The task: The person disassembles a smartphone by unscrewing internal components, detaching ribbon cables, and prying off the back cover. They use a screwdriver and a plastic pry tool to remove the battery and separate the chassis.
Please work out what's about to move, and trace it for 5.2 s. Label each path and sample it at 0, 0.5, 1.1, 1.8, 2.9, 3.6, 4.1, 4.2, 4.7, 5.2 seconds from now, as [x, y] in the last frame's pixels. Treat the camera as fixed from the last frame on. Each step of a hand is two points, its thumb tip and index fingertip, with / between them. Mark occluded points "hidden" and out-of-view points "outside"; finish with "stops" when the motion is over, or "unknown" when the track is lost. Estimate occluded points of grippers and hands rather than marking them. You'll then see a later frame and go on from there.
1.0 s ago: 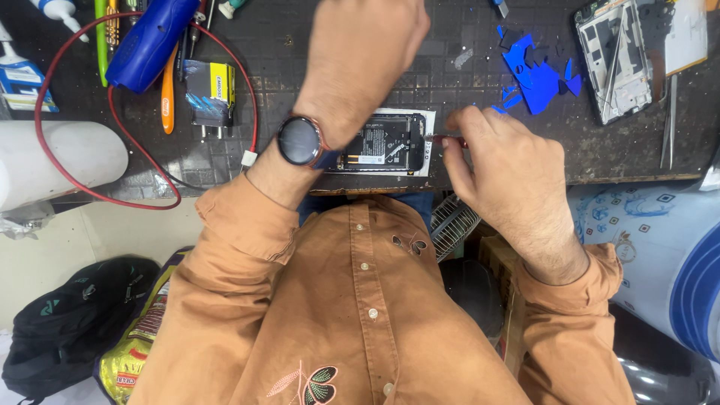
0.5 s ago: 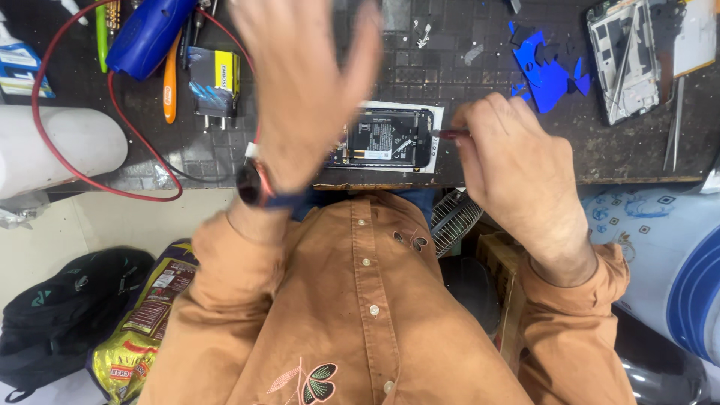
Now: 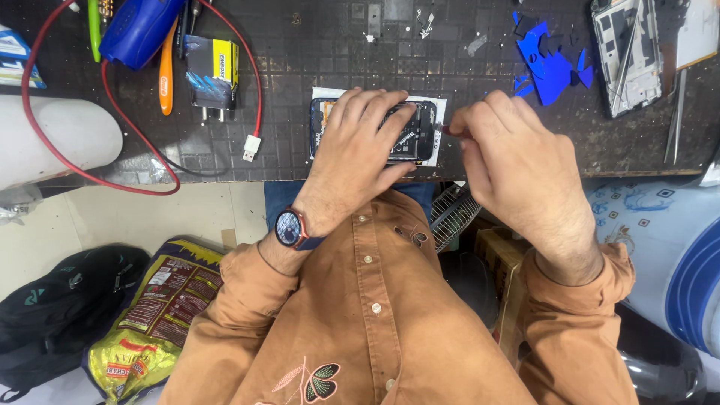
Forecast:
red precision screwdriver: [452, 129] [476, 124] [520, 105] [480, 112] [459, 112] [445, 104] [441, 104] [440, 106] [453, 108] [458, 107]
left hand: [409, 169]/[409, 107] [426, 161]/[416, 103] [417, 79]/[402, 76] [402, 102]/[396, 87] [403, 103]/[396, 95] stops
right hand: [465, 139]/[461, 122] [481, 128]/[483, 111] [518, 100]/[568, 77] [451, 111]/[514, 94] [451, 108]/[456, 103] [449, 110]/[457, 92] [449, 104]/[450, 93] [451, 110]/[443, 96] [458, 118]/[450, 90] [457, 116]/[459, 86]

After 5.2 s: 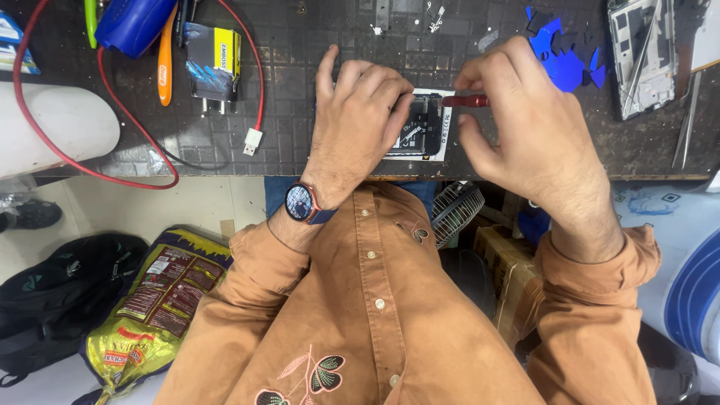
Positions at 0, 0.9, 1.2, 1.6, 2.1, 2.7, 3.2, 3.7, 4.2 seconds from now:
red precision screwdriver: [467, 101] [469, 97] [458, 102] [454, 104] [456, 105] [485, 100] [502, 119] [492, 139] [470, 144]
left hand: [408, 99]/[404, 91] [408, 97]/[406, 87] [409, 99]/[407, 90] [410, 101]/[407, 92] [410, 104]/[408, 91] [419, 108]/[417, 98] [401, 34]/[397, 19] [415, 97]/[407, 72] [415, 104]/[410, 93]
right hand: [466, 111]/[469, 79] [468, 113]/[469, 74] [469, 102]/[469, 85] [464, 103]/[471, 89] [460, 110]/[461, 76] [491, 97]/[505, 90] [476, 121]/[548, 97] [462, 137]/[530, 123] [448, 141]/[489, 134]

